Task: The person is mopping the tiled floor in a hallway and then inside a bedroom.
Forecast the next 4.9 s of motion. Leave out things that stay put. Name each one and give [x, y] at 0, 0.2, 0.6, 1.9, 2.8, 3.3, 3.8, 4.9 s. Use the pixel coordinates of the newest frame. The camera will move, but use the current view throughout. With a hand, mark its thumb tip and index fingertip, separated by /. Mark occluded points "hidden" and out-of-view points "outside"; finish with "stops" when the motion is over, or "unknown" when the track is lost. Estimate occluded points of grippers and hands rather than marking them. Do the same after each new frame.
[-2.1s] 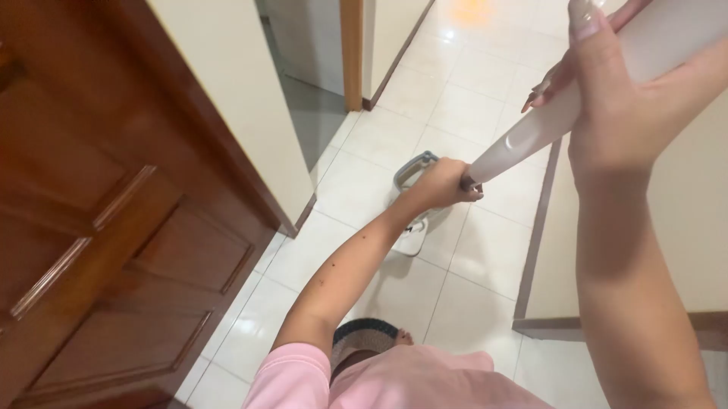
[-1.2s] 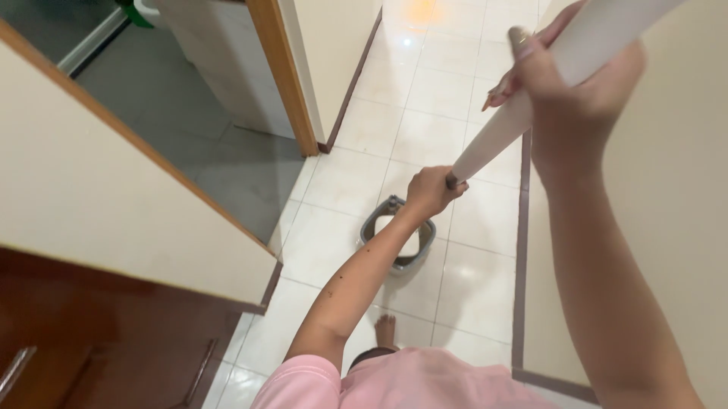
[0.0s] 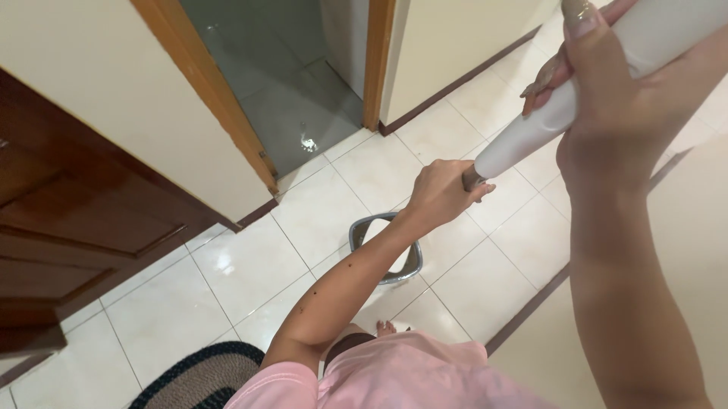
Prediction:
white-handled spin mop: [482, 170] [486, 180] [489, 184] [481, 193] [502, 190] [528, 167] [498, 142] [545, 111]
left hand: [494, 187]/[481, 190] [495, 193]/[485, 192] [495, 194]/[484, 194] [489, 204]/[472, 204] [526, 203]/[510, 171] [546, 162]/[530, 135] [527, 138]/[512, 112] [573, 113]/[538, 61]
right hand: [581, 32]/[598, 42] [577, 39]/[589, 72] [568, 55]/[583, 85] [554, 83]/[568, 99] [609, 74]/[644, 42] [637, 32]/[649, 45] [500, 98]/[526, 80] [575, 31]/[603, 21]

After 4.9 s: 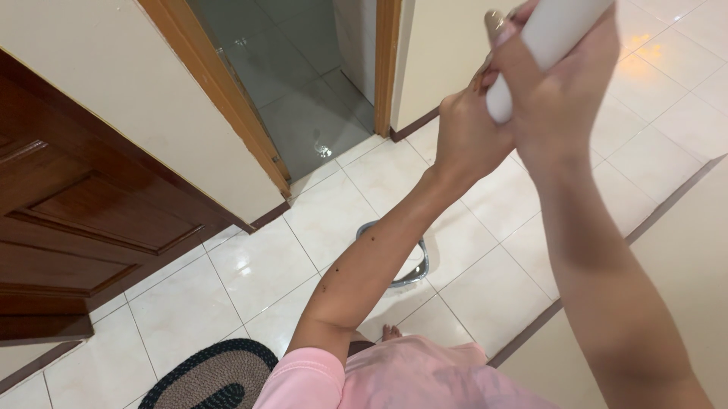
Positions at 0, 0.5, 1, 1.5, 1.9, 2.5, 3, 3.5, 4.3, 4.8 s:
white-handled spin mop: [502, 105] [501, 119] [518, 110] [521, 108] [498, 128] [471, 154] [493, 128] [475, 140] [463, 142] [475, 137]
left hand: [537, 108]/[503, 60] [533, 121]/[508, 73] [551, 115]/[518, 71] [557, 113]/[528, 74] [525, 131]/[504, 106] [492, 157]/[470, 118] [534, 129]/[512, 82] [505, 142]/[486, 102] [496, 140]/[479, 108] [508, 139]/[490, 112]
right hand: [505, 27]/[532, 17] [504, 50]/[531, 43] [530, 30]/[561, 25] [537, 27]/[567, 12] [498, 70]/[521, 63] [462, 117]/[472, 118] [495, 47]/[516, 59] [469, 84]/[485, 85] [457, 84]/[470, 90] [470, 74]/[486, 78]

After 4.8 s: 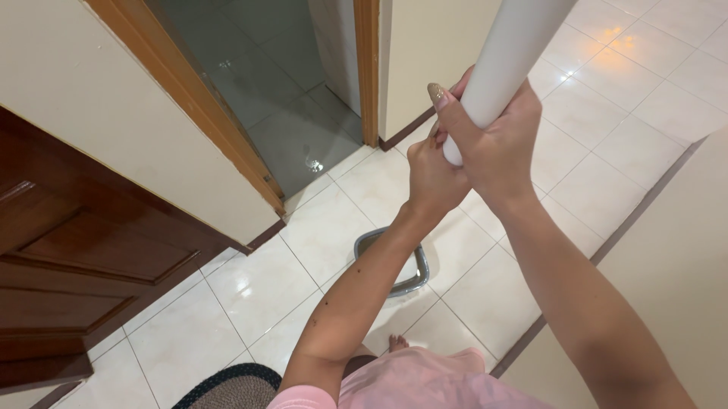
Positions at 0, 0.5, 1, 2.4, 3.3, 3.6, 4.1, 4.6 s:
white-handled spin mop: [455, 150] [449, 151] [457, 142] [451, 146] [435, 173] [446, 191] [418, 195] [468, 120]
left hand: [489, 148]/[468, 123] [482, 146]/[462, 118] [494, 140]/[472, 114] [486, 143]/[465, 119] [462, 171]/[446, 146] [454, 196]/[440, 171] [429, 200]/[424, 194] [507, 124]/[481, 72]
right hand: [442, 93]/[459, 95] [433, 99]/[449, 104] [443, 78]/[459, 80] [438, 83]/[456, 85] [421, 139]/[433, 138] [426, 179]/[432, 181] [395, 193]/[403, 196] [457, 41]/[468, 49]

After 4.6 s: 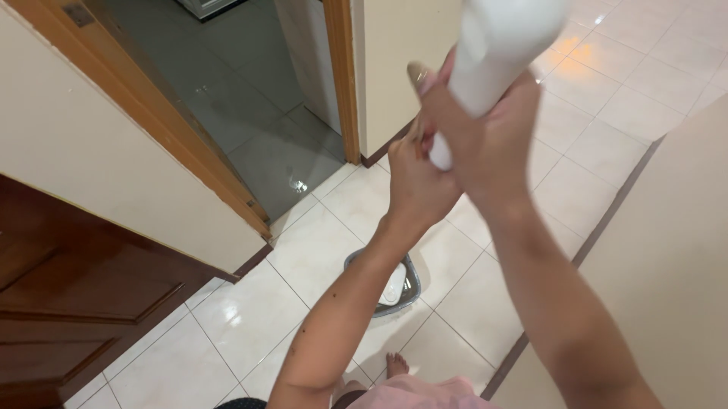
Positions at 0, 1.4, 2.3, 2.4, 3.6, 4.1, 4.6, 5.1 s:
white-handled spin mop: [442, 153] [460, 165] [417, 214] [430, 204] [430, 154] [423, 187] [466, 130] [443, 181]
left hand: [480, 153]/[451, 104] [490, 159]/[466, 125] [435, 221]/[420, 204] [460, 202]/[441, 169] [475, 150]/[427, 80] [443, 188]/[421, 164] [511, 132]/[463, 62] [462, 182]/[434, 152]
right hand: [425, 86]/[436, 92] [464, 59]/[492, 43] [392, 196]/[407, 187] [410, 148]/[430, 133] [403, 89]/[420, 74] [403, 162]/[411, 146] [439, 56]/[455, 70] [429, 156]/[433, 140]

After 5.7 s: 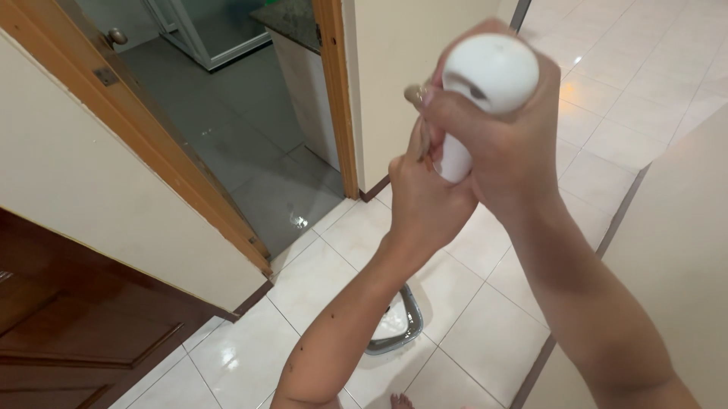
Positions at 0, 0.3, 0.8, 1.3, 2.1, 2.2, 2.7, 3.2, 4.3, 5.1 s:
white-handled spin mop: [454, 162] [419, 195] [417, 226] [422, 207] [418, 182] [426, 210] [417, 237] [418, 193] [449, 200] [434, 152]
left hand: [491, 166]/[438, 96] [449, 187]/[406, 138] [433, 236]/[423, 222] [448, 206]/[414, 167] [452, 180]/[421, 139] [450, 205]/[420, 173] [429, 243]/[418, 228] [447, 188]/[413, 152] [481, 200]/[446, 157] [471, 152]/[419, 96]
right hand: [430, 105]/[439, 94] [402, 152]/[406, 137] [395, 218]/[401, 208] [402, 176]/[405, 155] [403, 139]/[406, 131] [407, 167]/[411, 150] [393, 226]/[398, 216] [398, 150]/[399, 131] [436, 152]/[441, 138] [409, 89]/[421, 99]

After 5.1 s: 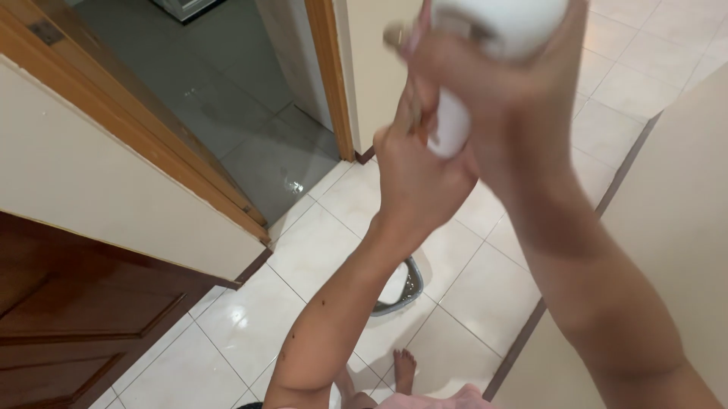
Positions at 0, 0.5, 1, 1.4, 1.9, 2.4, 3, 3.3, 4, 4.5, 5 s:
white-handled spin mop: [449, 132] [410, 216] [437, 178] [417, 197] [455, 189] [418, 202] [431, 213] [453, 209] [423, 228] [436, 193] [431, 227]
left hand: [495, 127]/[427, 52] [423, 220]/[410, 205] [464, 179]/[436, 142] [428, 209]/[413, 194] [465, 200]/[429, 157] [431, 217]/[409, 188] [433, 228]/[420, 211] [473, 217]/[450, 172] [432, 229]/[410, 219] [474, 192]/[444, 139] [434, 230]/[421, 215]
right hand: [418, 46]/[435, 61] [394, 216]/[390, 199] [415, 143]/[423, 104] [395, 191]/[397, 182] [426, 157]/[431, 137] [385, 193]/[390, 177] [406, 208]/[411, 190] [429, 187]/[441, 167] [401, 224]/[406, 210] [417, 140]/[428, 109] [404, 222]/[412, 198]

